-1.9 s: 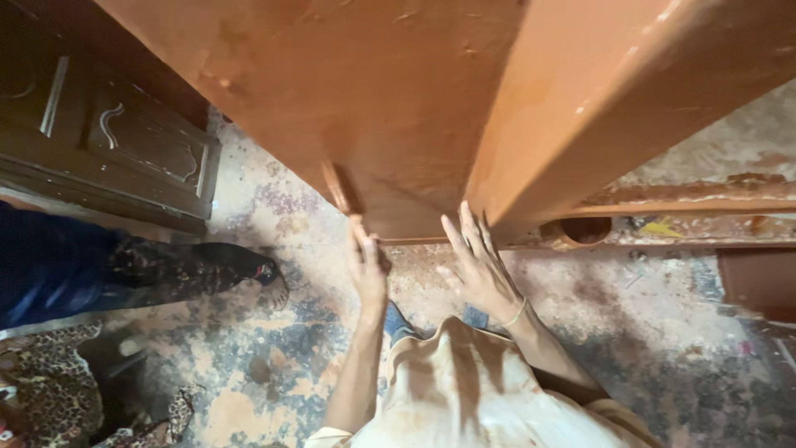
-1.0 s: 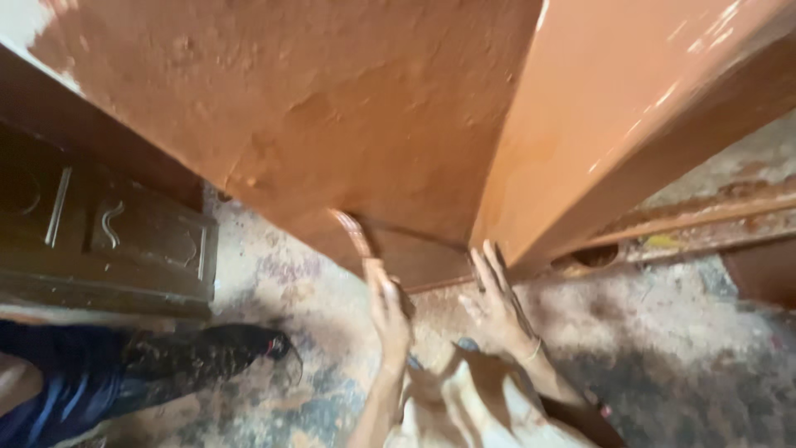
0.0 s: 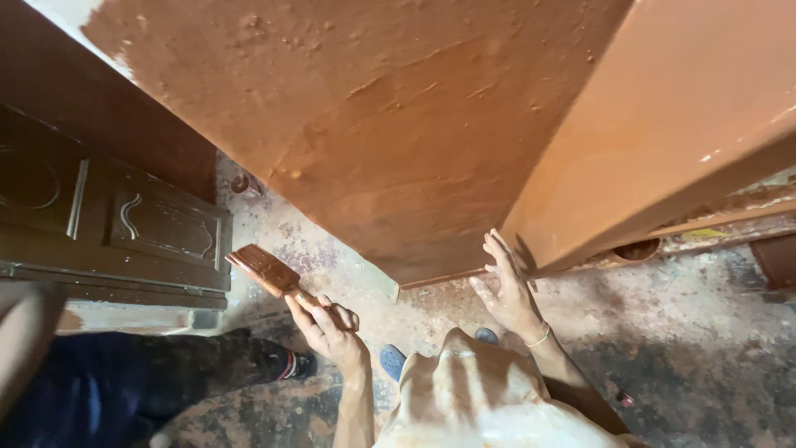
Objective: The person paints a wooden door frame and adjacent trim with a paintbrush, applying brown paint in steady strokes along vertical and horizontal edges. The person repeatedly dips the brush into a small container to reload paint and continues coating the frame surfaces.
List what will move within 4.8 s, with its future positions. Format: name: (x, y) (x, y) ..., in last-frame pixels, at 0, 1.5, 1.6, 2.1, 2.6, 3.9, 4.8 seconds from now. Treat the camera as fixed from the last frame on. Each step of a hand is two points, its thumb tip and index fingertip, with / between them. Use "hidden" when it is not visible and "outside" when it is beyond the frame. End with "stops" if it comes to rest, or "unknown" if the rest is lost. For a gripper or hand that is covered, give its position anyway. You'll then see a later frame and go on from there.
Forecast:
wide paintbrush coated in brown paint: (281, 283) (485, 256) (493, 236) (471, 204) (463, 251) (436, 219) (400, 257)
left hand: (317, 304)/(292, 286) (335, 251)/(308, 224) (333, 250)/(305, 225) (326, 249)/(301, 224) (321, 247)/(295, 223) (325, 250)/(307, 225) (321, 252)/(305, 227)
right hand: (473, 283)/(489, 235) (483, 274)/(478, 262) (494, 253)/(488, 240) (475, 234)/(466, 221) (467, 267)/(458, 265) (452, 258)/(435, 256) (409, 281)/(399, 271)

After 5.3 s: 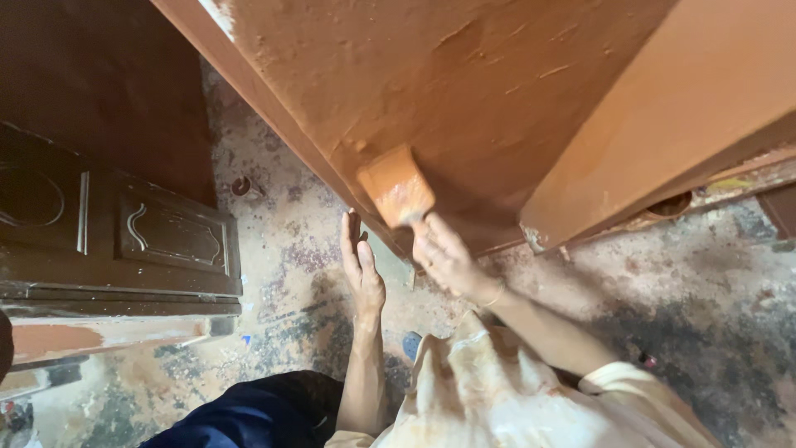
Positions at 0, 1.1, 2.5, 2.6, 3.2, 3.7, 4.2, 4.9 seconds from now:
wide paintbrush coated in brown paint: (407, 207) (419, 251) (533, 156) (557, 135) (539, 200) (434, 188) (467, 117) (436, 214)
left hand: (364, 242)/(345, 215) (349, 244)/(339, 206) (347, 244)/(332, 219) (343, 243)/(326, 217) (345, 242)/(329, 216) (339, 248)/(321, 221) (351, 244)/(334, 213) (353, 232)/(341, 202)
right hand: (424, 245)/(415, 231) (426, 269)/(422, 270) (554, 202)/(534, 198) (572, 183)/(558, 181) (545, 265)/(553, 218) (452, 256)/(457, 198) (501, 216)/(504, 154) (485, 275)/(469, 229)

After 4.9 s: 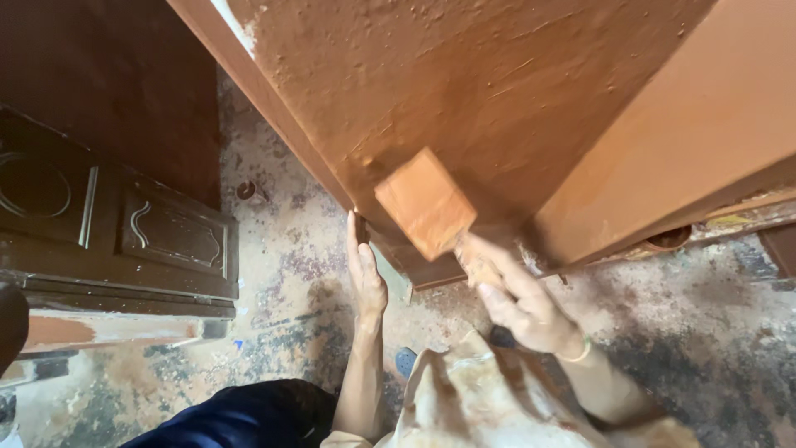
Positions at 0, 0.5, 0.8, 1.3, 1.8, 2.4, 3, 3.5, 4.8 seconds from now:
wide paintbrush coated in brown paint: (444, 229) (414, 254) (434, 251) (484, 196) (509, 226) (530, 222) (553, 206) (493, 256) (494, 246)
left hand: (361, 243)/(350, 213) (352, 244)/(342, 211) (355, 246)/(344, 215) (362, 252)/(350, 223) (365, 251)/(352, 225) (363, 251)/(354, 227) (364, 248)/(356, 225) (367, 254)/(358, 230) (375, 259)/(366, 238)
right hand: (489, 292)/(475, 245) (434, 300)/(423, 267) (455, 294)/(443, 261) (489, 248)/(496, 219) (519, 272)/(525, 240) (521, 255)/(532, 240) (558, 253)/(552, 235) (492, 280)/(496, 263) (486, 275)/(492, 258)

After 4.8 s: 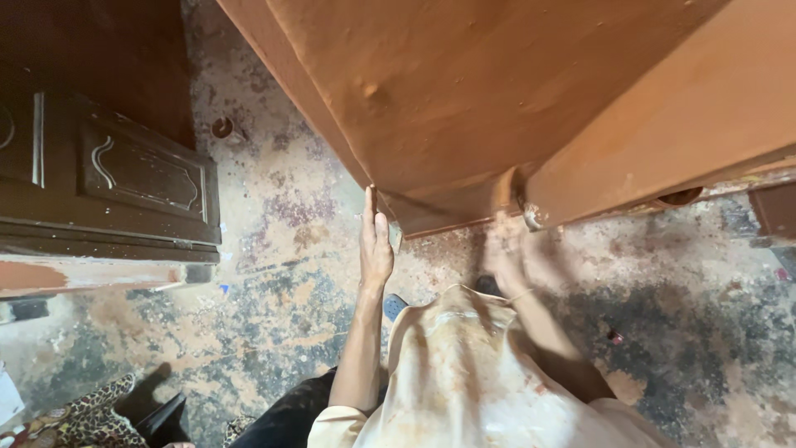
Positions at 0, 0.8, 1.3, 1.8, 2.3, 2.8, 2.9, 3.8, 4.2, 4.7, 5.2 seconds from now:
wide paintbrush coated in brown paint: (504, 203) (463, 209) (510, 201) (426, 222) (585, 192) (465, 199) (551, 172) (616, 164) (498, 185) (670, 144) (563, 171)
left hand: (381, 214)/(369, 189) (376, 210)/(365, 183) (373, 207)/(364, 181) (372, 209)/(362, 181) (379, 198)/(370, 169) (371, 198)/(360, 165) (379, 201)/(368, 166) (390, 205)/(374, 168) (398, 203)/(378, 167) (394, 207)/(372, 172) (391, 206)/(374, 170)
right hand: (493, 234)/(500, 216) (453, 240)/(463, 224) (510, 246)/(517, 226) (431, 268)/(433, 248) (565, 238)/(578, 218) (478, 252)/(479, 223) (543, 231)/(553, 202) (592, 222)/(607, 193) (498, 243)/(506, 223) (623, 207)/(646, 176) (567, 225)/(578, 183)

